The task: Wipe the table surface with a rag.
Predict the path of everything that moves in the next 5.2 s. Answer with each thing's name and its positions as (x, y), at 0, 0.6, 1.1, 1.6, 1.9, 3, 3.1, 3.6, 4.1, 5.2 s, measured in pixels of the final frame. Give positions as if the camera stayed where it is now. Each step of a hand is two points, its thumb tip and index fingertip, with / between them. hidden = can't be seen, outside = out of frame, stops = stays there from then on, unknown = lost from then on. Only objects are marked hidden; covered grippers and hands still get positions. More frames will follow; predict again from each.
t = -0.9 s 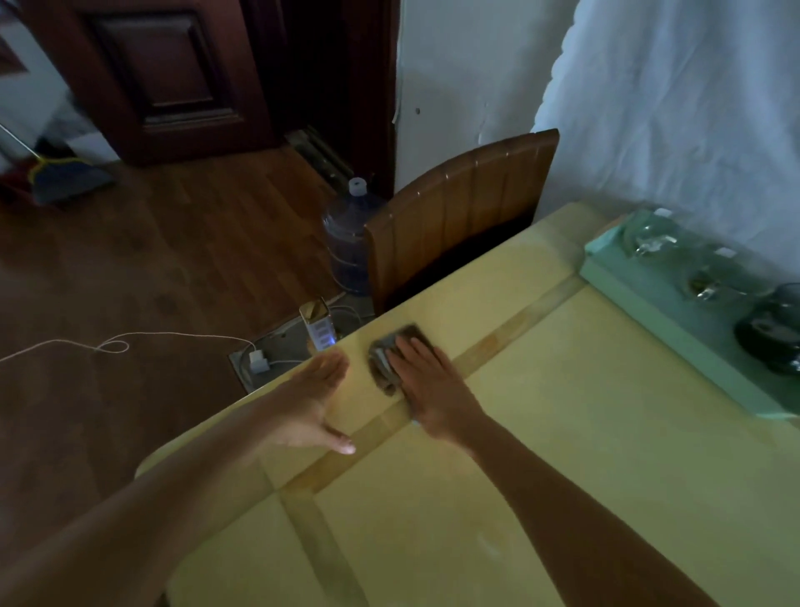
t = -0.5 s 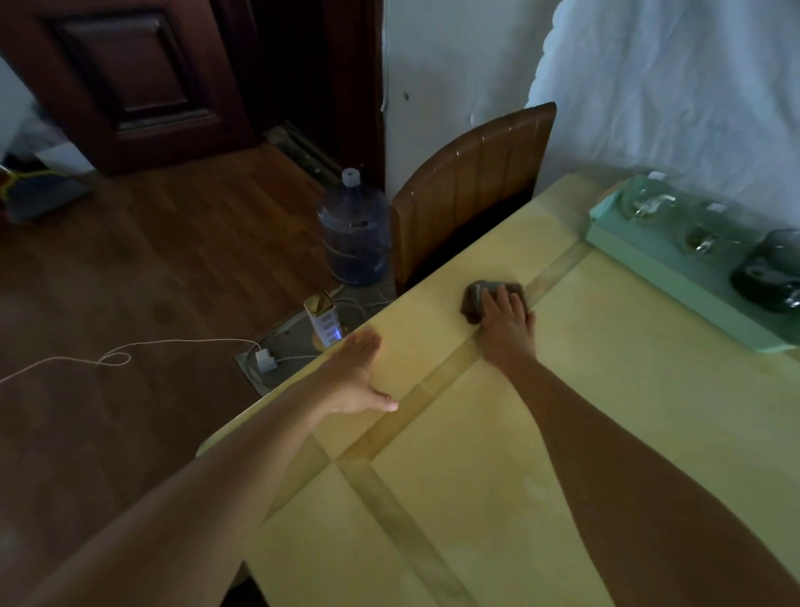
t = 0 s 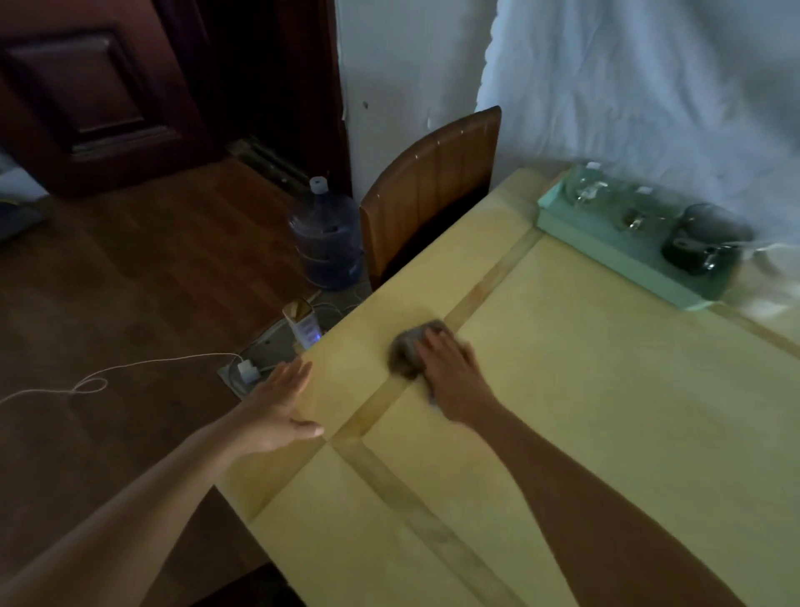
gray-brown rag: (420, 348) (418, 407) (590, 508) (384, 515) outside (401, 446) (384, 395) (250, 416) (380, 536) outside
left hand: (327, 427)/(311, 355) (323, 428)/(314, 364) (314, 501)/(335, 409) (319, 480)/(336, 412) (333, 545)/(362, 474) (267, 416)/(292, 381) (246, 392)/(270, 359) (242, 368)/(264, 340) (267, 421)/(292, 386) outside/(513, 573)
right hand: (430, 384)/(420, 333) (417, 441)/(405, 388) (582, 538)/(604, 495) (376, 564)/(375, 489) outside/(450, 605) (394, 473)/(401, 421) (376, 420)/(383, 374) (246, 461)/(226, 410) (362, 589)/(379, 533) outside

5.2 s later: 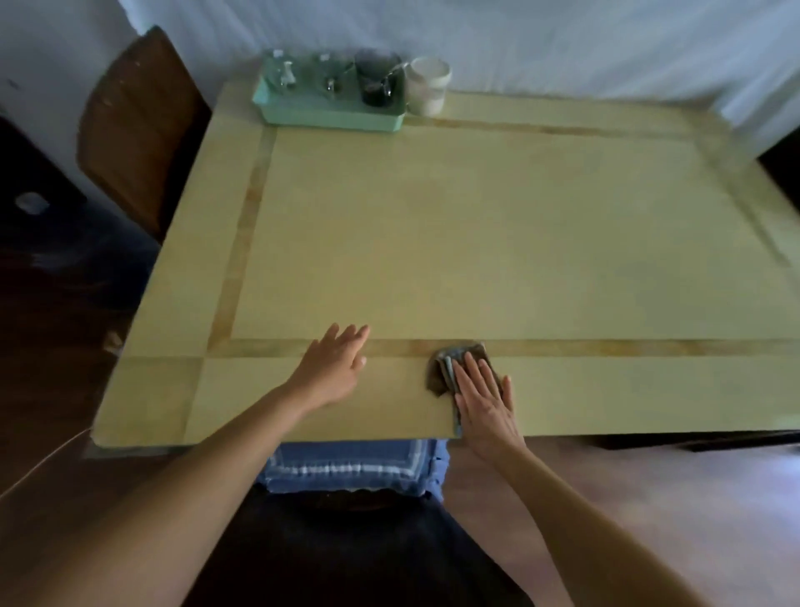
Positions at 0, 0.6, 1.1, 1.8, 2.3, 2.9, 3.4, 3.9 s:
gray-brown rag: (460, 369) (686, 381) outside outside outside (712, 315) outside outside
left hand: (361, 352)/(366, 320) (629, 389)/(613, 352) (759, 379)/(747, 345) outside outside/(797, 311) (726, 338)/(697, 314) (798, 345)/(773, 318) outside
right hand: (460, 390)/(455, 357) (687, 399)/(681, 365) outside outside outside (719, 336)/(702, 304) outside outside

